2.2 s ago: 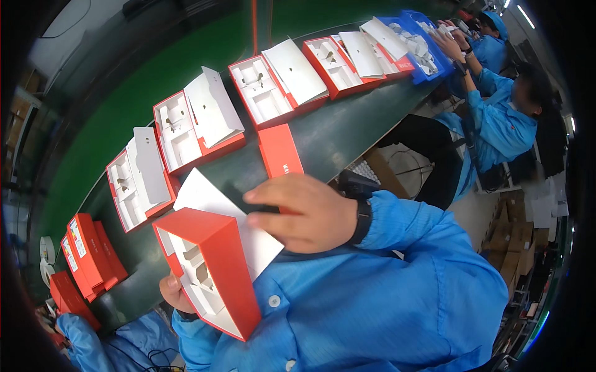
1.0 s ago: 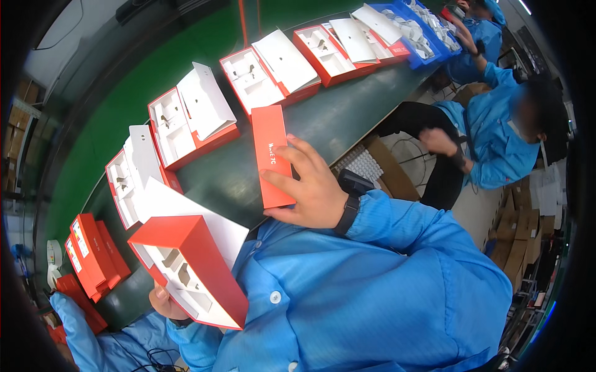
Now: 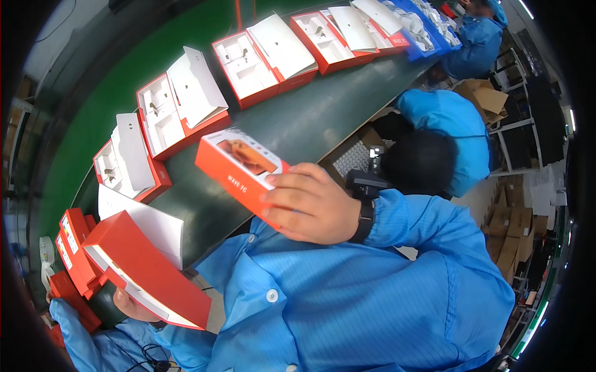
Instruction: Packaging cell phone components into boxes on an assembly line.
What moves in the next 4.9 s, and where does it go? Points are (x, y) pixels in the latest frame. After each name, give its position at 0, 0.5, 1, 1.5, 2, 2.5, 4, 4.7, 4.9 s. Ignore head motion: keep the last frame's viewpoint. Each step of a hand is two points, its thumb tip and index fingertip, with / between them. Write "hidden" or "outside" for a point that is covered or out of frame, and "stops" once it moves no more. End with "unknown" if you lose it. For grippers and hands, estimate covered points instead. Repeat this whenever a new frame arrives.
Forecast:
red box base with white tray: (145, 272) (139, 281) (139, 275) (152, 280) (210, 276) (175, 277) (206, 231) (212, 227) (216, 215)
red printed phone box lid: (242, 172) (203, 212) (238, 180) (222, 174) (202, 180) (202, 180) (197, 190) (238, 183) (261, 174)
white cardboard envelope: (144, 223) (133, 236) (134, 229) (149, 230) (184, 212) (237, 159) (223, 180) (248, 180) (263, 172)
left hand: (114, 293)/(121, 258) (111, 302)/(117, 270) (111, 294)/(111, 263) (126, 308)/(129, 272) (175, 303)/(182, 245) (149, 297)/(152, 263) (183, 251)/(199, 221) (192, 253)/(203, 216) (212, 244)/(210, 216)
right hand: (280, 222)/(268, 213) (257, 234)/(244, 229) (289, 222)/(278, 218) (258, 229)/(246, 225) (226, 243)/(209, 219) (257, 161)/(246, 146) (244, 184)/(237, 171) (262, 190)/(250, 165) (278, 182)/(268, 155)

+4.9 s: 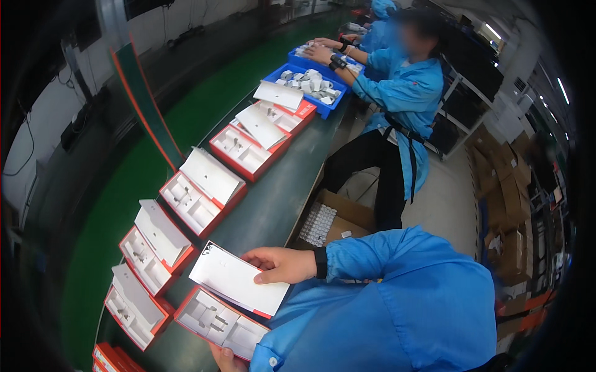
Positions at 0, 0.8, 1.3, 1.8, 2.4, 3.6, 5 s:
red box base with white tray: (222, 323) (216, 321) (208, 322) (212, 321) (213, 320) (207, 320) (201, 326)
red printed phone box lid: (233, 286) (235, 286) (224, 283) (219, 283) hidden (222, 285) (222, 281)
white cardboard envelope: (240, 279) (238, 279) (228, 275) (228, 273) hidden (223, 272) (223, 271)
left hand: (228, 345)/(218, 325) (215, 337)/(214, 320) (205, 339)/(203, 322) (210, 339)/(205, 315) (210, 338)/(205, 315) (204, 333)/(207, 319) (202, 342)/(198, 327)
right hand: (254, 283)/(238, 264) (251, 284)/(235, 265) (243, 278)/(224, 263) (243, 272)/(223, 261) unknown

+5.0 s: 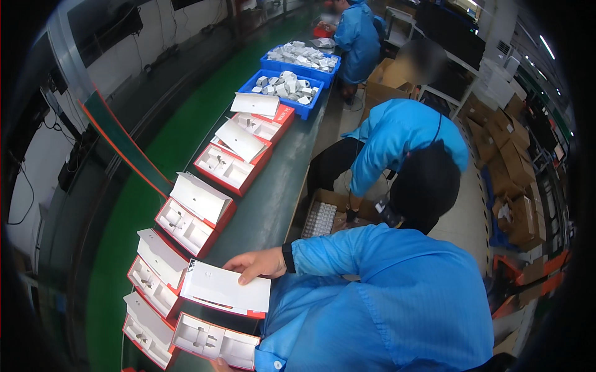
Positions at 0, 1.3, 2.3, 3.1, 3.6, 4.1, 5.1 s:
red box base with white tray: (215, 341) (223, 336) (221, 334) (225, 334) (226, 335) (225, 334) (213, 318)
left hand: (217, 357)/(213, 342) (230, 348)/(222, 340) (233, 347)/(217, 339) (223, 347)/(224, 335) (226, 346)/(224, 334) (228, 342)/(225, 331) (222, 331)/(213, 322)

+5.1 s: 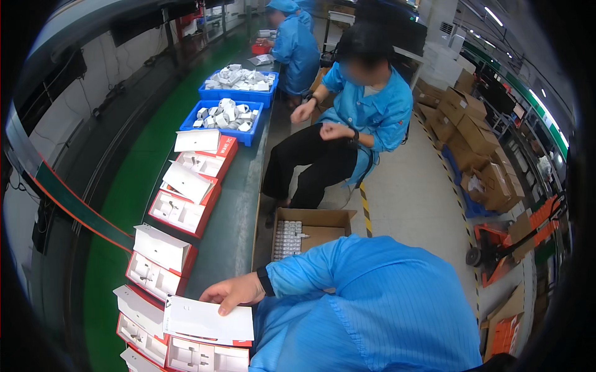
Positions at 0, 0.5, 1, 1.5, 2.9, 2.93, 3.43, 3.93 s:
red box base with white tray: (208, 357) (210, 354) (211, 354) (209, 354) (222, 349) stops
red printed phone box lid: (208, 331) (207, 323) (205, 324) (205, 325) (216, 315) (217, 315) (224, 310) (227, 311)
white cardboard envelope: (210, 319) (209, 312) (207, 313) (208, 313) (221, 299) (221, 299) (225, 293) (229, 294)
left hand: (221, 368)/(209, 361) (212, 370)/(207, 359) (212, 367)/(210, 353) (212, 366)/(209, 351) (226, 362)/(216, 346) (226, 363)/(216, 347) (226, 358)/(214, 347) (229, 355)/(217, 345)
right hand: (222, 315)/(200, 307) (221, 307)/(203, 301) (220, 308)/(201, 304) (219, 307)/(201, 304) (233, 295)/(211, 291) (233, 295)/(211, 291) (232, 290)/(214, 289) (233, 291)/(216, 291)

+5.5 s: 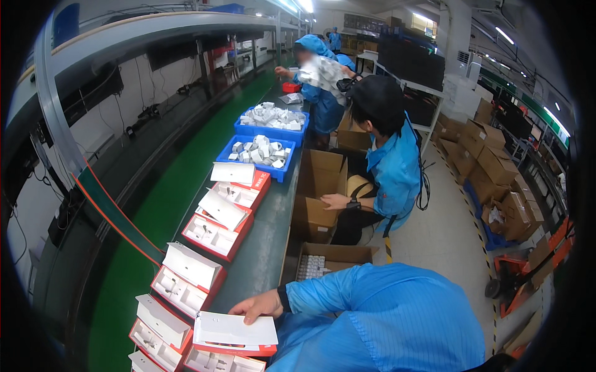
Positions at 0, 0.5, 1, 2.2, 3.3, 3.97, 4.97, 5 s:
left hand: outside outside/(224, 365) outside/(221, 364) outside/(226, 362) unknown

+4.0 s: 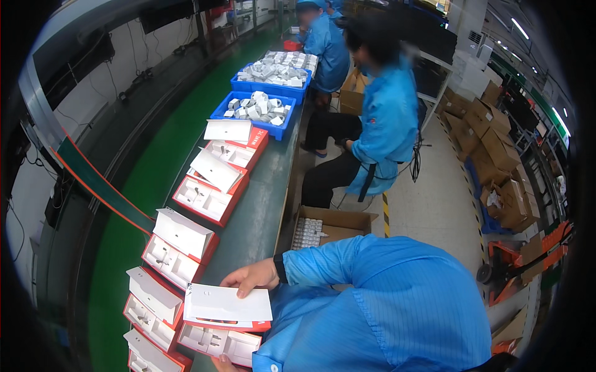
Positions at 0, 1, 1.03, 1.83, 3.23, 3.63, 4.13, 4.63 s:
red box base with white tray: (219, 343) (216, 339) (216, 339) (206, 342) (119, 277) (120, 269) (118, 264) (118, 264)
red printed phone box lid: (226, 318) (229, 309) (227, 308) (229, 314) (135, 246) stops
white cardboard envelope: (229, 303) (235, 294) (234, 293) (236, 299) (125, 234) (126, 237) (122, 233) (122, 233)
left hand: (219, 352)/(217, 340) (224, 361)/(220, 349) (223, 363)/(220, 351) (209, 364)/(203, 347) (98, 291)/(104, 291) (103, 287)/(110, 285) (99, 297)/(103, 294) (104, 367)/(103, 360)
right hand: (240, 298)/(220, 295) (246, 292)/(224, 286) (246, 291)/(223, 285) (241, 311)/(214, 288) (109, 245)/(116, 241) (110, 246)/(116, 244) (108, 239)/(113, 229) (205, 195)/(202, 175)

